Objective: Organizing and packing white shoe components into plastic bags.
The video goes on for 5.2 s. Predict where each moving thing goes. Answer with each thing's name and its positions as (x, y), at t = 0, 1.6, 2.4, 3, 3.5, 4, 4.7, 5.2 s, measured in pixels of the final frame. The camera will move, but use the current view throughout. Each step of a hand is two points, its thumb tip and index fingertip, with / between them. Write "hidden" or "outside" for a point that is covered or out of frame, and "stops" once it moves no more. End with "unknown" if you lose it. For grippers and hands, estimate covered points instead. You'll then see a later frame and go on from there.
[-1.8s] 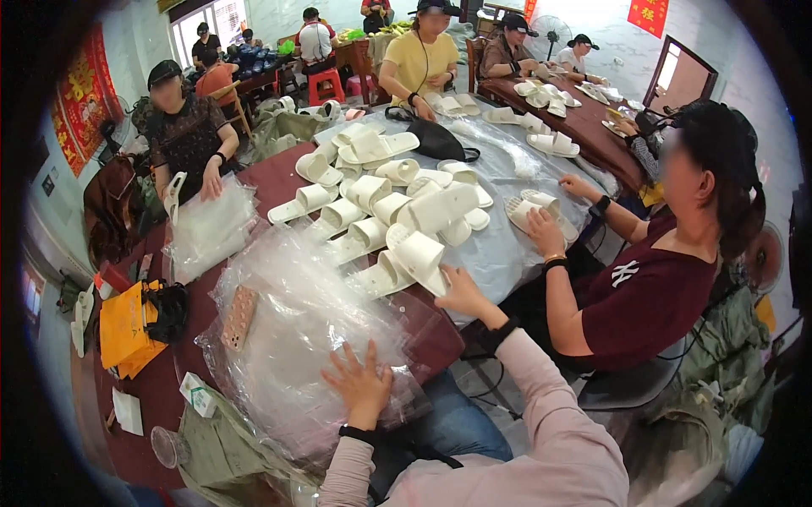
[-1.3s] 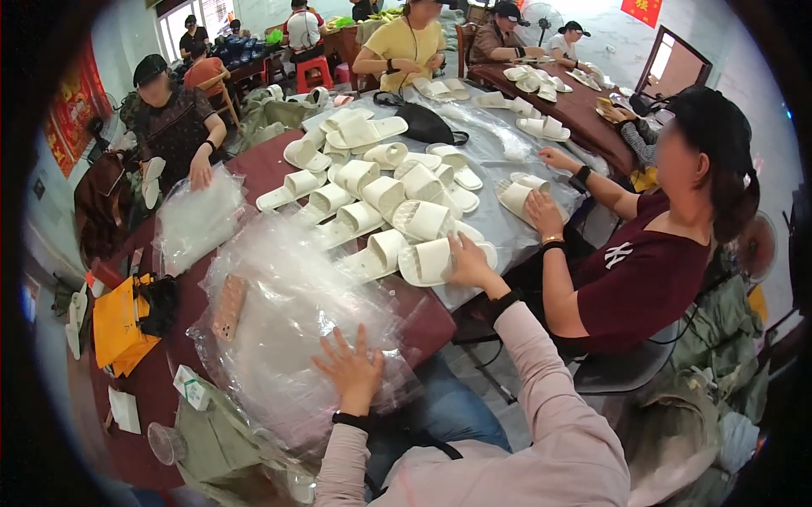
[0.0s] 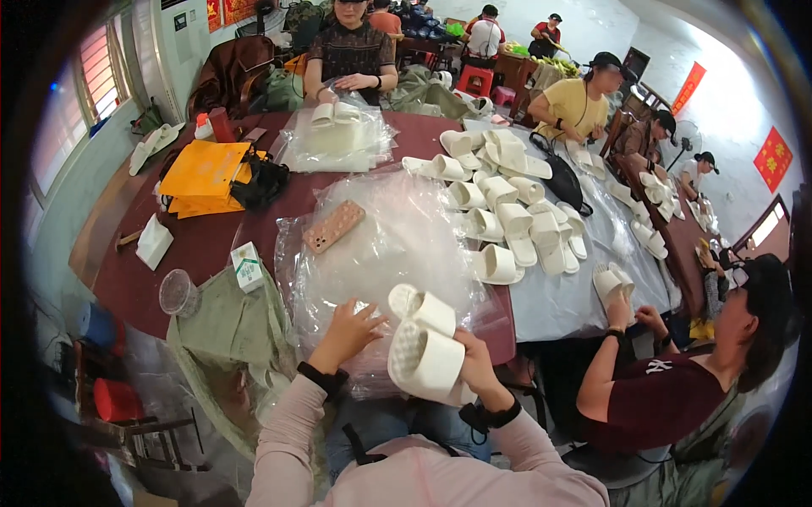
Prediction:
pair of white slippers: (426, 349) (419, 278) (403, 306) (473, 302) (465, 319) (449, 308) (448, 309) (443, 315)
clear plastic bag: (387, 285) (406, 280) (403, 302) (470, 299) (468, 317) (459, 307) (448, 309) (450, 315)
left hand: (378, 339)/(387, 318) (405, 319)/(418, 294) (394, 344)/(361, 309) (387, 335)/(374, 310) (354, 273)/(351, 250) (435, 343)/(408, 293) (413, 322)/(406, 306) (408, 332)/(409, 318)
right hand: (439, 353)/(433, 341) (399, 287)/(409, 277) (441, 267)/(424, 260) (519, 279)/(502, 265) (530, 306)/(520, 289) (510, 309)/(497, 290) (450, 306)/(455, 299) (459, 313)/(459, 306)

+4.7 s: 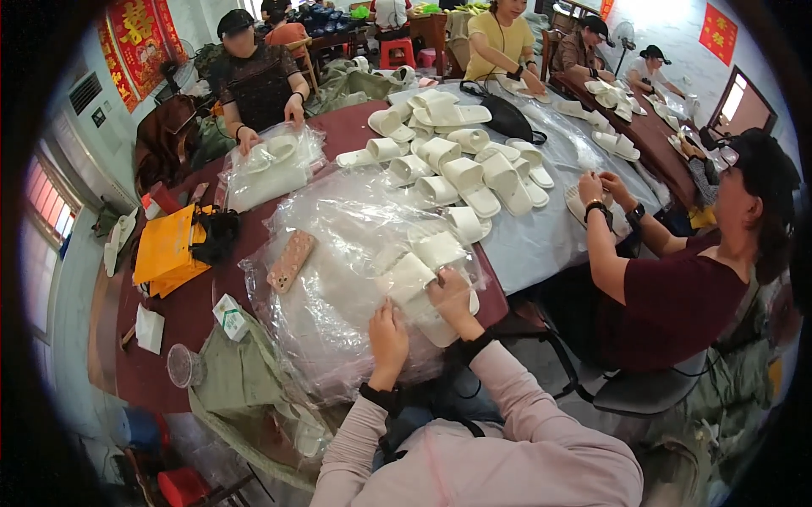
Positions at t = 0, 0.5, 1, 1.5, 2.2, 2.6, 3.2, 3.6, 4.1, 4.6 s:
pair of white slippers: (429, 286) (420, 296) (411, 297) (409, 288) (379, 317) (228, 447) (249, 446) (299, 428) (307, 432) hidden
clear plastic bag: (429, 286) (426, 294) (423, 298) (420, 294) (382, 309) (242, 429) (248, 454) (299, 431) (305, 435) hidden
left hand: (398, 312)/(387, 298) (393, 324)/(390, 310) (377, 339)/(375, 321) (384, 331)/(394, 330) (265, 284)/(273, 313) (137, 414)/(139, 407) (176, 441)/(187, 448) (245, 410)/(255, 412) (318, 423)/(306, 418) (405, 334)/(397, 308)
right hand: (430, 282)/(433, 274) (434, 289)/(433, 282) (418, 290)/(427, 296) (420, 293)/(426, 283) (472, 328)/(475, 323) (410, 453)/(358, 430) (413, 376)/(390, 368) (411, 374)/(392, 364) (424, 339)/(416, 315) (427, 340)/(424, 315)

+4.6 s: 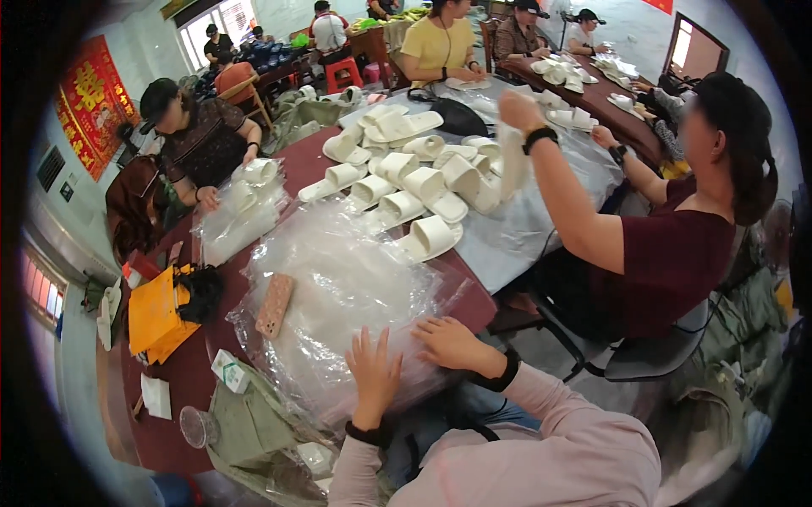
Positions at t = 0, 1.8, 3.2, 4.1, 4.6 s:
pair of white slippers: hidden (439, 197) (394, 315) (430, 341) (441, 388)
left hand: (399, 355)/(385, 331) (416, 355)/(402, 332) (319, 323)/(284, 308) (386, 373)/(381, 355) (364, 351)/(364, 342)
right hand: (422, 356)/(413, 332) (451, 195)/(458, 183) (388, 314)/(399, 315) (444, 346)/(432, 336) (463, 384)/(446, 379)

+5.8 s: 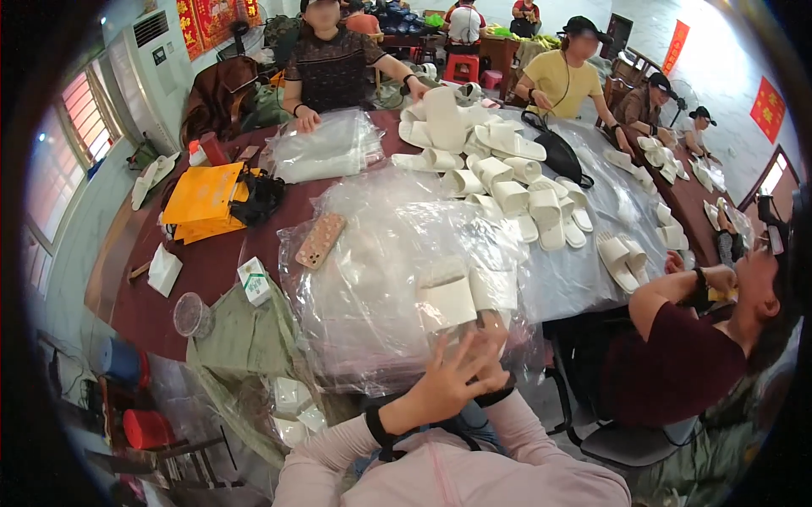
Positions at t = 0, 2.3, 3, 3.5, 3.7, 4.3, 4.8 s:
pair of white slippers: (467, 298) (317, 425) hidden hidden hidden hidden hidden
clear plastic bag: (463, 289) (310, 420) hidden hidden hidden hidden hidden
left hand: (476, 388)/(499, 375) (282, 414)/(275, 400) (252, 393)/(239, 388) (412, 323)/(406, 296) (423, 322)/(419, 298) stops
right hand: (466, 327)/(470, 320) (426, 305)/(450, 269) (414, 323)/(424, 294) (415, 329)/(419, 301) (437, 327)/(441, 300) (481, 292)/(488, 270) (496, 252)/(516, 240)

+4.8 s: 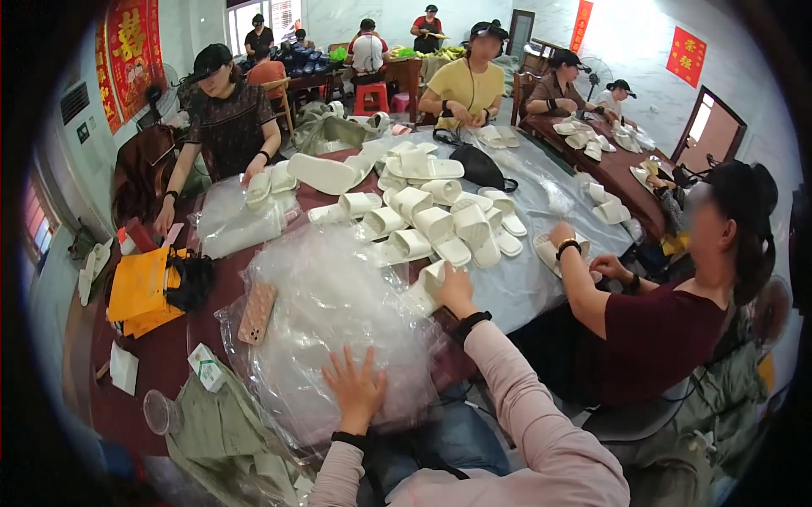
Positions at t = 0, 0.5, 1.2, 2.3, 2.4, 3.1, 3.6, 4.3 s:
pair of white slippers: (426, 288) (473, 277) (476, 294) (479, 296) (482, 298) (430, 417) stops
right hand: (432, 281)/(449, 264) (499, 265)/(499, 239) (500, 266)/(491, 240) (470, 307)/(469, 296) (481, 303)/(478, 291) (454, 434)/(432, 418) (459, 437)/(434, 422) (461, 430)/(435, 416)

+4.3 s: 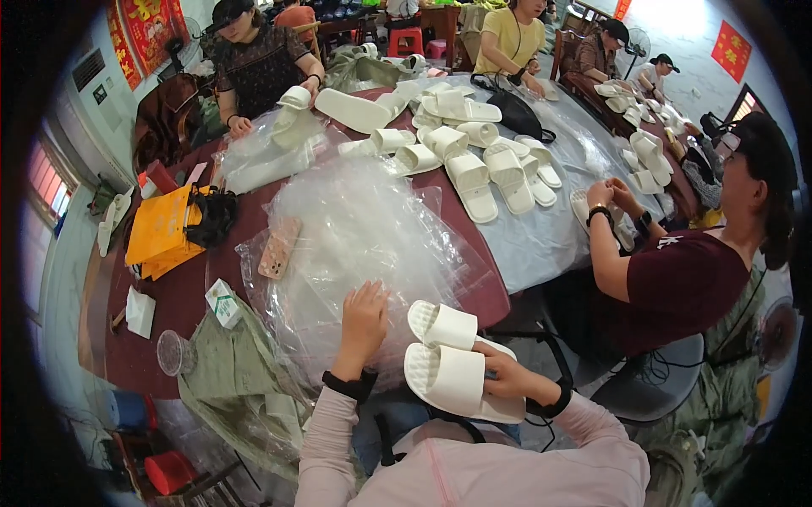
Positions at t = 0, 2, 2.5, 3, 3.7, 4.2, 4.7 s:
pair of white slippers: (457, 363) (404, 310) (400, 305) (413, 275) (410, 276) (424, 309) (464, 260)
clear plastic bag: (365, 266) (374, 283) (389, 288) (424, 283) (421, 291) (418, 313) (504, 286)
left hand: (387, 307)/(389, 292) (382, 365)/(381, 342) (355, 348)/(343, 339) (384, 363)/(386, 324) (397, 353)/(401, 320) (416, 380)/(429, 354) (249, 438)/(245, 437)
right hand: (478, 381)/(454, 363) (412, 334)/(405, 311) (407, 336)/(402, 305) (411, 306)/(411, 280) (419, 338)/(414, 312) (443, 339)/(458, 305) (498, 327)/(501, 300)

